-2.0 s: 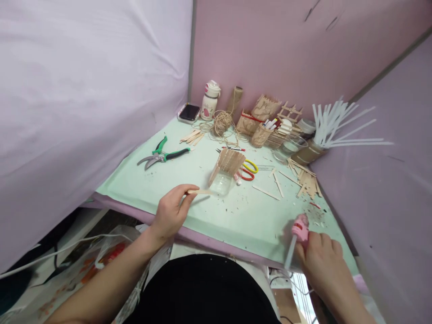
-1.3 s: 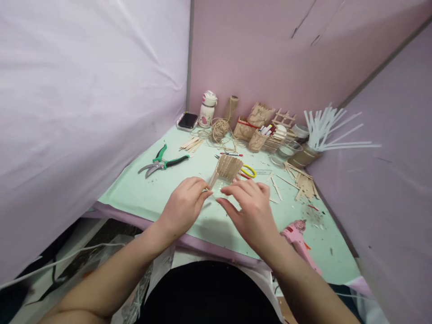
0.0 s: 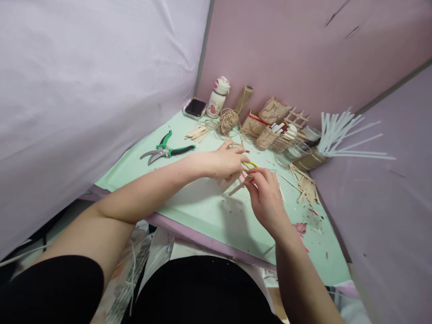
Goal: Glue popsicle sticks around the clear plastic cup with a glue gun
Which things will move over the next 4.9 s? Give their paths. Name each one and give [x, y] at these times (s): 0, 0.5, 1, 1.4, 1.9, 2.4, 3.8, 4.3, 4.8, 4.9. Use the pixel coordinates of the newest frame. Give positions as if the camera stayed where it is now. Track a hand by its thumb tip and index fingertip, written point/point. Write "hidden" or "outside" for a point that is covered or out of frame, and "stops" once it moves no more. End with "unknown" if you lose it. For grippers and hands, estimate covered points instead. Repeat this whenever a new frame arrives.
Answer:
left hand: [228, 174]/[233, 179] [228, 175]/[229, 181] [229, 175]/[231, 181] [230, 176]/[232, 181] [229, 175]/[231, 181] [230, 175]/[229, 181] [237, 181]/[231, 183] stops
right hand: [246, 181]/[243, 183] [244, 182]/[242, 185] [242, 181]/[239, 182] [241, 181]/[238, 182] [241, 180]/[241, 182] [241, 179]/[242, 183] [234, 190]/[237, 193] stops

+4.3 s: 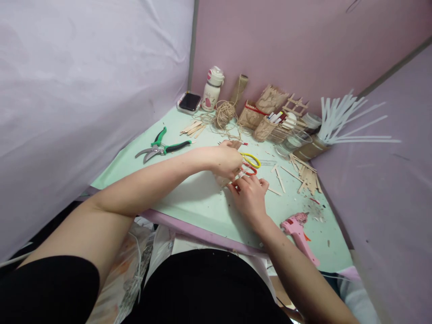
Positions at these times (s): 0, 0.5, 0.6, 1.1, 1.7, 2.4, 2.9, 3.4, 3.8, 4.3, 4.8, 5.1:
clear plastic cup partly covered with popsicle sticks: [227, 167] [227, 168] [227, 166] [225, 170] [231, 179] [231, 179] [232, 180] [233, 180] [233, 180] [230, 171] [232, 163] [228, 163]
left hand: [232, 175]/[225, 176] [232, 175]/[224, 176] [232, 175]/[224, 176] [232, 171]/[229, 172] [235, 171]/[230, 173] [239, 184]/[234, 180] [240, 183]/[235, 181] [240, 184]/[236, 182] [240, 185]/[236, 183] [237, 164]/[233, 170] [238, 178]/[230, 174] [241, 152]/[241, 137]
right hand: [230, 183]/[234, 189] [230, 182]/[233, 188] [230, 183]/[234, 189] [245, 184]/[249, 188] [255, 181]/[255, 176] [251, 186]/[254, 183] [257, 189]/[259, 192] [257, 189]/[259, 195] [256, 190]/[259, 195] [273, 181]/[268, 178] [261, 186]/[258, 185] [260, 182]/[259, 178]

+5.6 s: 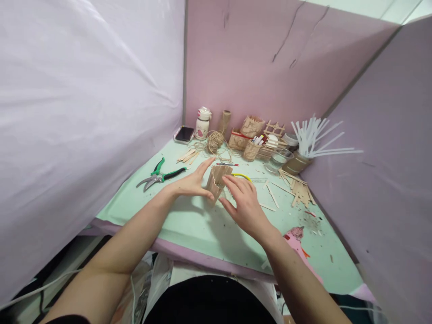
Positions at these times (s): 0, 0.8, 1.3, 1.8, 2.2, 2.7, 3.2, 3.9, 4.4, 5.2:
left hand: [215, 200]/[215, 157] [216, 197]/[220, 163] [214, 202]/[215, 158] [211, 211]/[216, 175] [212, 209]/[216, 177] [212, 208]/[216, 177] [215, 206]/[216, 178] [217, 204]/[216, 176] [211, 205]/[217, 178] [194, 158]/[195, 154]
right hand: [221, 198]/[220, 179] [218, 189]/[219, 194] [218, 189]/[219, 188] [228, 203]/[233, 178] [227, 205]/[228, 180] [225, 204]/[226, 182] [225, 203]/[226, 183] [224, 204]/[226, 182] [222, 209]/[225, 187] [249, 223]/[249, 208]

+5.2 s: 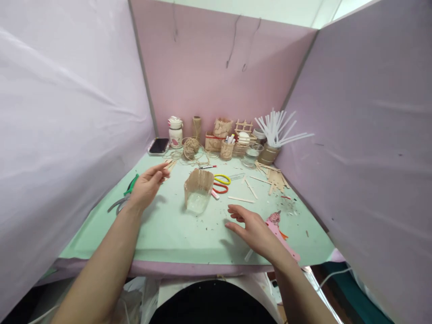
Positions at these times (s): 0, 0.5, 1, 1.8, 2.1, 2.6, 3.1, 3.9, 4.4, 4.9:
wooden popsicle stick: hidden hidden hidden [273, 178] [218, 219] [213, 226] [217, 229] [224, 222] [220, 222] [215, 222]
left hand: [163, 170]/[166, 165] [165, 169]/[162, 173] [158, 163]/[155, 178] [152, 171]/[151, 176] [215, 222]/[221, 217] [214, 228]/[218, 232] [212, 233]/[213, 245] [212, 239]/[214, 227] [205, 235]/[205, 231] [205, 230]/[206, 223]
right hand: [227, 222]/[227, 207] [286, 204]/[285, 196] [287, 185]/[289, 183] [272, 183]/[274, 191] [216, 226]/[221, 236] [220, 220]/[221, 216] [226, 223]/[222, 229] [241, 210]/[238, 210] [238, 215]/[232, 209] [230, 216]/[230, 215]

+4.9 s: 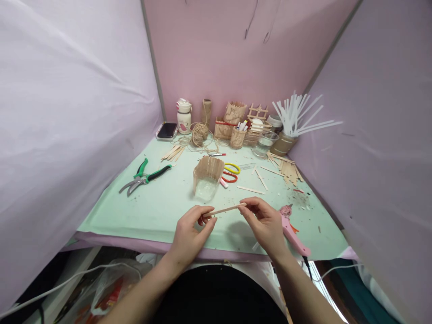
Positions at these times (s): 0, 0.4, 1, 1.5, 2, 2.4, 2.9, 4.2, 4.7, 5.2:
left hand: [214, 217]/[215, 210] [210, 213]/[212, 222] [206, 218]/[210, 225] [208, 217]/[212, 223] [206, 217]/[211, 221] [212, 215]/[212, 210] [208, 216]/[214, 216] [210, 216]/[214, 217] [210, 214]/[216, 212] [208, 213]/[213, 214]
right hand: [240, 205]/[240, 205] [237, 213]/[237, 214] [231, 214]/[232, 217] [230, 214]/[231, 219] [228, 213]/[231, 220] [233, 210]/[236, 216] [230, 216]/[233, 222] [230, 217]/[232, 226] [232, 216]/[234, 224] [231, 213]/[234, 222]

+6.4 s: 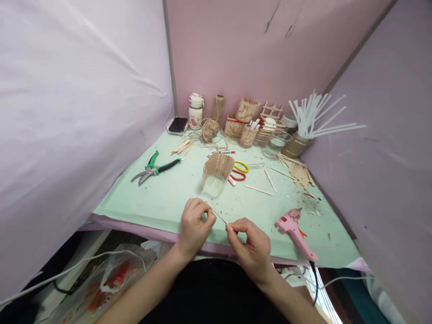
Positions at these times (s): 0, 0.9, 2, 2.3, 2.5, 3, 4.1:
pink hot glue gun: [291, 226] [291, 226] [291, 226] [291, 226] [291, 226] [271, 227] [224, 240]
wooden popsicle stick: [219, 217] [225, 207] [221, 216] [218, 209] [214, 205] [203, 210] [197, 212]
left hand: [209, 208]/[211, 216] [192, 195]/[195, 199] [223, 207]/[224, 204] [219, 198]/[218, 201] [212, 197]/[211, 198] [203, 212]/[204, 209] [196, 211]/[194, 210]
right hand: [230, 228]/[230, 232] [244, 206]/[245, 215] [270, 221]/[272, 226] [291, 235]/[301, 233] [286, 229]/[296, 234] [261, 230]/[256, 226] [233, 243]/[229, 243]

